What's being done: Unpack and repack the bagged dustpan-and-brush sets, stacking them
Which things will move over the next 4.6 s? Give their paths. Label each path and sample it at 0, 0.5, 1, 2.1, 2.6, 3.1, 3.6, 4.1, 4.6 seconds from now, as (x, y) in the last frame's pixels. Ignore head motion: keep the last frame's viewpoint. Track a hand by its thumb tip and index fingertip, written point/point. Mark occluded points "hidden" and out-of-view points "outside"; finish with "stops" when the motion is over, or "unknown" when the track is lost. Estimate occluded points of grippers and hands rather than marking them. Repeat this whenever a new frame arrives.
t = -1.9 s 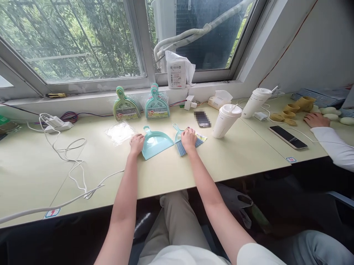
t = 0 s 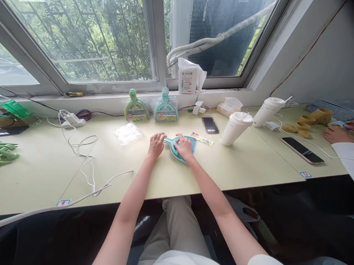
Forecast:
teal dustpan: (183, 149) (181, 149) (180, 149) (185, 143) (173, 139) (159, 134) (155, 134) (162, 135) (165, 134)
teal brush with blue bristles: (182, 146) (181, 146) (180, 146) (183, 144) (173, 141) (158, 135) (156, 134) (162, 135) (165, 134)
colorful paper label: (202, 139) (202, 139) (202, 139) (202, 139) (211, 142) (191, 137) (184, 139) (199, 124) (163, 141)
left hand: (163, 142)/(166, 138) (165, 144)/(168, 143) (164, 144)/(168, 144) (175, 146)/(171, 138) (163, 145)/(164, 141) (154, 144)/(152, 140) (152, 137)/(152, 135) (158, 137)/(157, 135) (160, 136)/(162, 134)
right hand: (176, 144)/(176, 136) (174, 145)/(173, 139) (173, 145)/(173, 141) (182, 134)/(182, 135) (193, 134)/(191, 131) (181, 138)/(176, 140) (180, 141)/(180, 136) (194, 131)/(193, 127) (165, 144)/(166, 134)

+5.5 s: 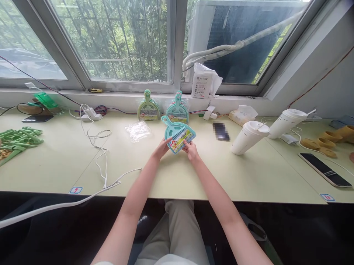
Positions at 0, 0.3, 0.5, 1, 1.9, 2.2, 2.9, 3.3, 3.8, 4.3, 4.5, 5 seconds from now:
teal dustpan: (178, 135) (182, 139) (183, 139) (182, 139) (177, 144) (182, 141) (180, 134) (183, 132) stops
teal brush with blue bristles: (178, 134) (181, 137) (181, 138) (181, 137) (176, 143) (181, 140) (179, 133) (183, 131) stops
clear plastic bag: (138, 131) (137, 130) (142, 133) (156, 136) (156, 133) (170, 131) (176, 124) (180, 125) (182, 126) stops
left hand: (173, 138)/(175, 134) (148, 136)/(147, 130) (148, 138)/(149, 136) (167, 143)/(167, 140) (161, 142)/(165, 134) (170, 143)/(176, 136) (175, 143)/(177, 137) (176, 141)/(178, 135) (183, 144)/(178, 134) (183, 144)/(184, 139) (183, 144)/(179, 136) (180, 141)/(176, 136)

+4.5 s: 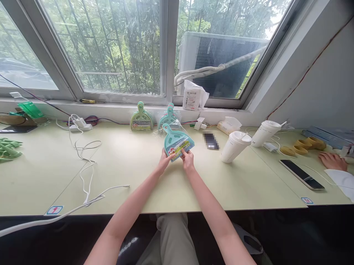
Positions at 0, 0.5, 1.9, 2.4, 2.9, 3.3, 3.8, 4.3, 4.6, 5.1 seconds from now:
teal dustpan: (178, 143) (176, 143) (175, 141) (179, 140) (179, 142) (177, 142) (166, 145) (172, 147) (174, 149) (176, 143)
teal brush with blue bristles: (177, 142) (176, 142) (175, 141) (179, 140) (178, 141) (177, 141) (165, 143) (172, 145) (173, 147) (176, 141)
colorful paper label: (180, 149) (179, 149) (178, 147) (182, 146) (180, 147) (180, 148) (167, 149) (173, 152) (175, 153) (176, 149)
clear plastic bag: (176, 138) (175, 139) (175, 139) (179, 139) (179, 140) (177, 141) (166, 145) (172, 147) (174, 149) (176, 143)
left hand: (175, 154)/(171, 146) (172, 151)/(169, 147) (170, 151)/(166, 145) (172, 150)/(171, 145) (171, 149)/(172, 144) (171, 152)/(171, 147) (158, 149)/(159, 147) (165, 153)/(166, 150) (166, 153)/(166, 147) (166, 149)/(162, 144)

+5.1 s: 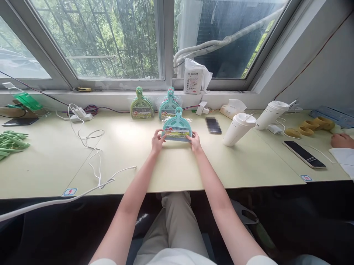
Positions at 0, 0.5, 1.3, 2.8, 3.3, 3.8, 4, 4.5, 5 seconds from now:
teal dustpan: (178, 128) (170, 125) (169, 109) stops
teal brush with blue bristles: (178, 127) (170, 124) (169, 107) stops
colorful paper label: (177, 134) (171, 131) (170, 117) stops
clear plastic bag: (178, 129) (170, 126) (169, 109) stops
green dustpan: (142, 107) (142, 107) (142, 107) hidden (168, 134) (166, 132) (168, 126) (172, 132) (170, 136)
green brush with gray bristles: (142, 107) (142, 107) (142, 107) hidden (168, 133) (166, 130) (168, 126) (171, 131) (170, 135)
colorful paper label: (142, 114) (142, 114) (142, 114) hidden (168, 139) (169, 136) (171, 134) (176, 137) (177, 140)
clear plastic bag: (142, 108) (142, 108) (142, 108) hidden (168, 134) (166, 132) (168, 128) (168, 130) (163, 130)
left hand: (167, 135)/(163, 130) (160, 132)/(161, 133) (159, 117)/(158, 116) unknown
right hand: (187, 135)/(190, 133) (181, 131)/(183, 130) (180, 116)/(180, 113) (169, 121)/(167, 118) (173, 141)/(169, 136) (173, 138)/(172, 144) (179, 134)/(178, 135) (178, 136)/(182, 132) (179, 136)/(183, 132)

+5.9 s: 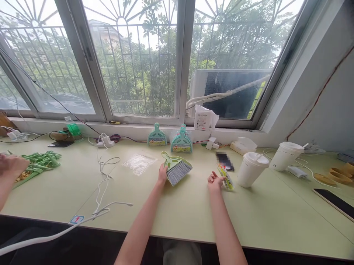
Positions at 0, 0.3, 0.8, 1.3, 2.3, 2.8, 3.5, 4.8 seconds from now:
green dustpan: (181, 172) (180, 173) (189, 175) (178, 171) (173, 177) (193, 176) (191, 177) (198, 178)
green brush with gray bristles: (181, 173) (180, 174) (183, 180) (191, 180) (206, 182) (196, 176) (191, 176) (197, 176)
right hand: (225, 176)/(213, 172) (229, 177)/(219, 175) (185, 170)/(185, 170) unknown

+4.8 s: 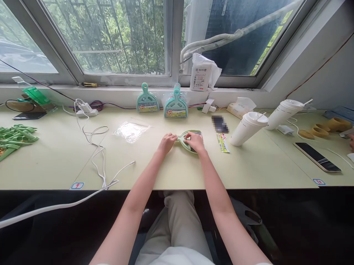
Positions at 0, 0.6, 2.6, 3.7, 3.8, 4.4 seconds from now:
green dustpan: (191, 141) (191, 142) (164, 130) (177, 132) (178, 132) (177, 129)
green brush with gray bristles: (191, 140) (190, 141) (165, 131) (176, 132) (177, 132) (177, 129)
colorful paper label: (223, 143) (223, 143) (187, 133) (179, 138) stops
left hand: (175, 140)/(179, 141) (174, 141)/(179, 141) (158, 131)/(158, 130) (172, 134)/(170, 129) (175, 135)/(172, 129) (173, 137)/(170, 127)
right hand: (185, 140)/(186, 139) (185, 141)/(185, 140) (188, 133)/(188, 133) (174, 137)/(180, 127) (175, 136)/(183, 127) (186, 131)/(195, 128)

